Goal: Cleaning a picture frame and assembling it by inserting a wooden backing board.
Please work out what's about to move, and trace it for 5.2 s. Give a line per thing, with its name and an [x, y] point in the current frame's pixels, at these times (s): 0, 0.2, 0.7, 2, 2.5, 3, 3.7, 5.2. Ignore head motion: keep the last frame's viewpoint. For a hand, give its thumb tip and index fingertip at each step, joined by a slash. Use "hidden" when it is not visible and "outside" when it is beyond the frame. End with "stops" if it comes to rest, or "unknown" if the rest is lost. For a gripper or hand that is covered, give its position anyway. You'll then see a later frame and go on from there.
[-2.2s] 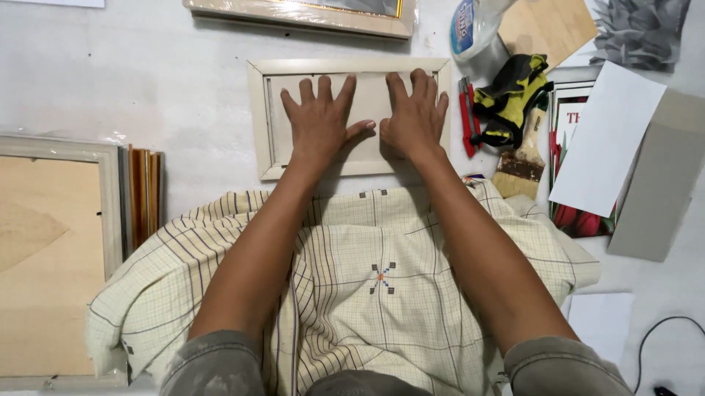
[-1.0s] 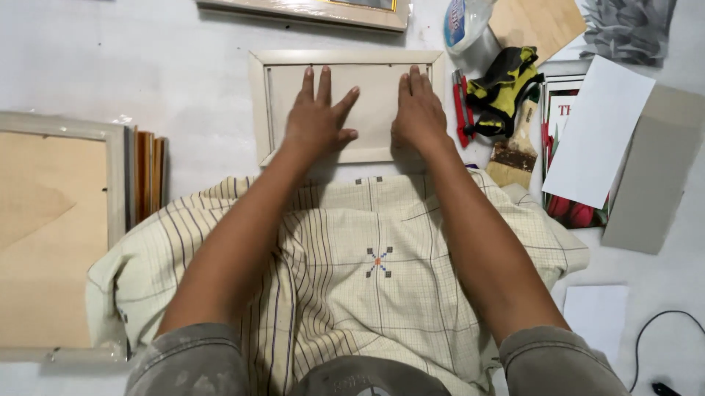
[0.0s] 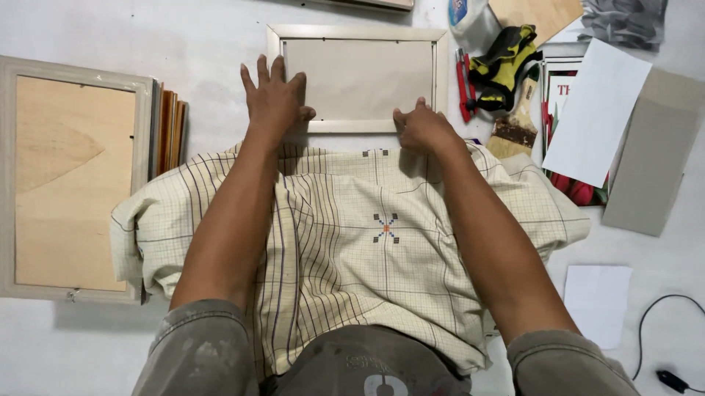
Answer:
cream picture frame: [358, 79] [357, 79] [362, 86] [369, 97] [374, 80] [366, 78] [361, 80] [354, 89]
wooden backing board: [534, 10] [534, 10] [534, 10] [534, 10] [534, 10] outside outside [350, 85]
black and yellow gloves: [504, 69] [504, 69] [504, 69] [519, 68] [535, 75] [554, 85] stops
left hand: [315, 112]/[301, 79] [315, 112]/[312, 74] [346, 124]/[347, 100] [338, 112]/[318, 69] [328, 78]/[308, 52] [333, 73]/[309, 49] [337, 84]/[316, 59] [286, 98]/[277, 97]
right hand: [412, 135]/[394, 114] [415, 134]/[392, 116] [386, 119]/[393, 103] [448, 75]/[451, 63] [519, 36]/[532, 45] [527, 39]/[554, 47] [539, 44]/[545, 49] [435, 107]/[438, 102]

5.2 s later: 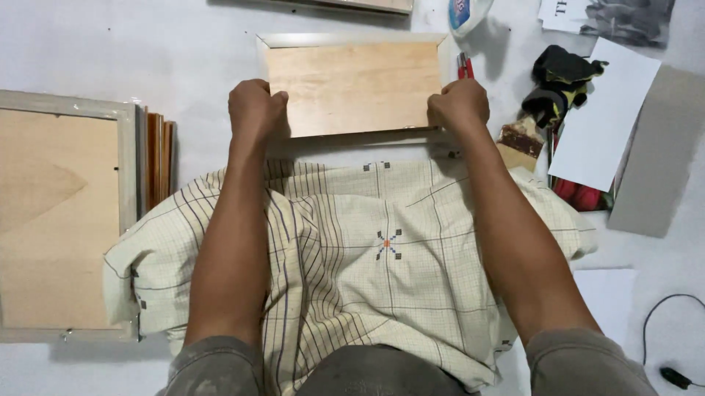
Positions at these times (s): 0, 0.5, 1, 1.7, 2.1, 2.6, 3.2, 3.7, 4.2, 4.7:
wooden backing board: [355, 89] [356, 85] [351, 84] [350, 86] [358, 69] [362, 79] [356, 23] [355, 59] [353, 78] [351, 79]
left hand: [282, 98]/[273, 97] [278, 101]/[278, 101] [279, 102]/[267, 80] [304, 121]/[270, 81] [277, 97]/[265, 72] [271, 87]/[252, 67] [233, 37]/[246, 44] [268, 85]/[261, 67] [275, 96]/[268, 84] [272, 98]/[269, 86]
right hand: [436, 104]/[439, 98] [432, 118]/[439, 112] [409, 133]/[439, 80] [403, 128]/[433, 97] [446, 82]/[452, 71] [461, 90]/[461, 63] [474, 34]/[475, 19] [440, 89]/[450, 63] [436, 103]/[437, 94] [435, 104]/[435, 99]

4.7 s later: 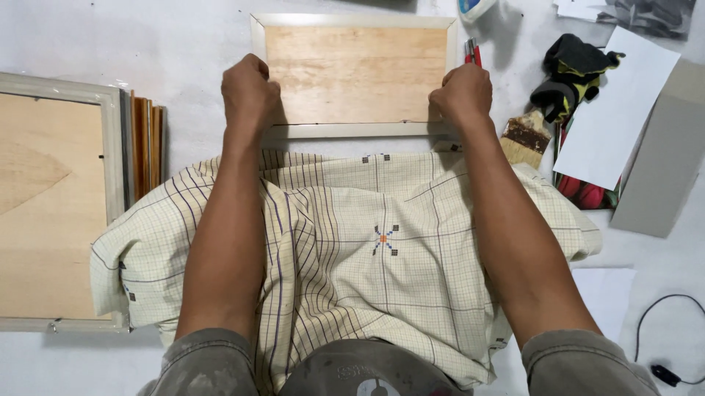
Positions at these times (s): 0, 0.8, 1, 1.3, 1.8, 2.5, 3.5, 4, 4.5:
cream picture frame: [355, 76] [352, 82] [350, 84] [342, 87] [346, 84] [351, 87] [353, 82] stops
wooden backing board: [356, 75] [353, 83] [351, 85] [343, 87] [348, 84] [355, 82] [353, 88] [353, 82] [351, 82]
left hand: [270, 88]/[267, 76] [268, 91]/[273, 83] [268, 91]/[272, 83] [275, 103]/[276, 78] [327, 127]/[312, 68] [293, 73]/[253, 44] [277, 72]/[256, 64] [283, 78]/[269, 61] [299, 89]/[262, 41]
right hand: [441, 101]/[441, 95] [418, 98]/[439, 65] [416, 102]/[441, 65] [408, 104]/[432, 41] [413, 105]/[426, 46] [444, 64]/[443, 45] [433, 84]/[441, 90] [428, 88]/[441, 89] [403, 120]/[443, 57]

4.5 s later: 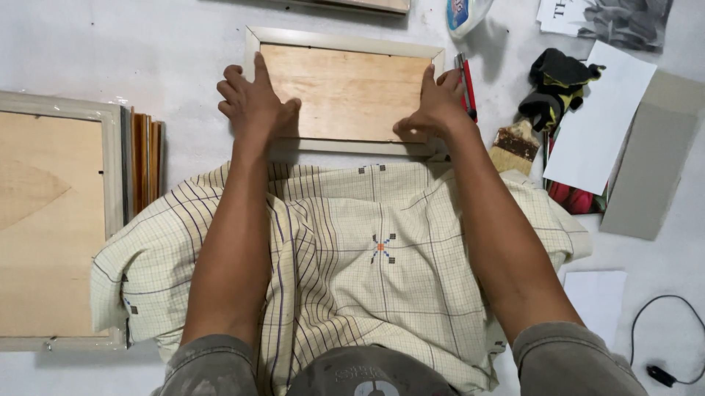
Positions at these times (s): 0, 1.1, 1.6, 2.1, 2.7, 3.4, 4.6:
left hand: [295, 100]/[258, 55] [294, 136]/[278, 72] [292, 134]/[282, 78] [297, 135]/[286, 90] [307, 138]/[288, 94] [292, 127]/[248, 81] [308, 135]/[259, 82]
right hand: [396, 128]/[433, 69] [396, 146]/[416, 75] [396, 145]/[404, 83] [408, 123]/[408, 95] [407, 128]/[410, 99] [429, 113]/[425, 110] [410, 123]/[423, 119]

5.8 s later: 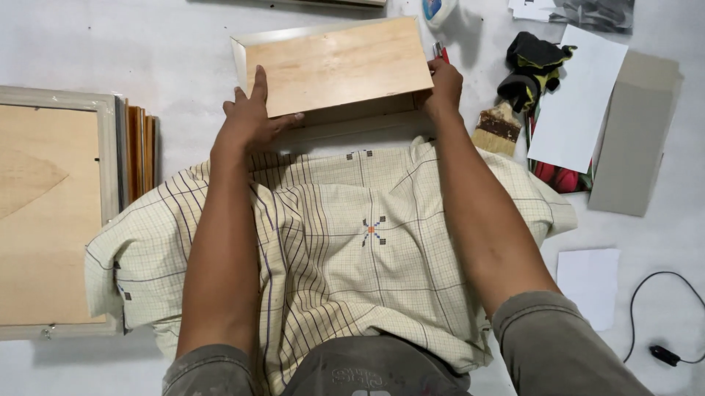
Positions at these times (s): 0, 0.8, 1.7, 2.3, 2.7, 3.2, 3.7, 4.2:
cream picture frame: [334, 85] [327, 81] [329, 82] [331, 82] [332, 82] [329, 78] [313, 82] [312, 91]
wooden backing board: [337, 67] [331, 69] [330, 78] [332, 79] [333, 80] [330, 78] [315, 82] [312, 90]
left hand: [303, 118]/[261, 67] [301, 115]/[259, 65] [256, 109]/[242, 78] [263, 107]/[249, 93] [262, 98]/[250, 101] [261, 111]/[248, 80] [257, 105]/[231, 74] [381, 120]/[323, 81]
right hand: [423, 72]/[425, 69] [435, 42]/[422, 63] [411, 89]/[414, 74] [414, 89]/[414, 78] [419, 89]/[414, 85] [418, 90]/[415, 95] [402, 97]/[404, 95] [403, 96]/[397, 85]

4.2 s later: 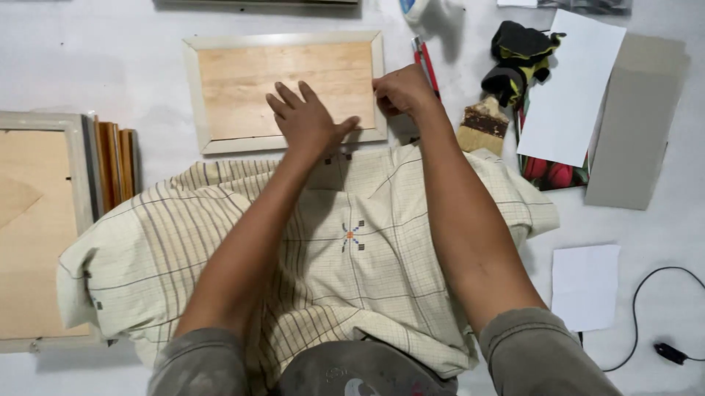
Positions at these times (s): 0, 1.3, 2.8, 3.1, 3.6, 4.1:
cream picture frame: [286, 92] [292, 93] [293, 93] [298, 93] [300, 89] [308, 101]
wooden backing board: [286, 91] [293, 91] [293, 92] [298, 92] [299, 88] [308, 100]
left hand: [359, 119]/[298, 82] [389, 101]/[339, 70] [383, 109]/[338, 71] [265, 96]/[249, 61] [236, 121]/[202, 110] [255, 131]/[218, 121]
right hand: [380, 94]/[374, 83] [378, 97]/[389, 96] [383, 95]/[394, 96] [382, 107]/[393, 97] [378, 116]/[398, 89] [381, 110]/[410, 62]

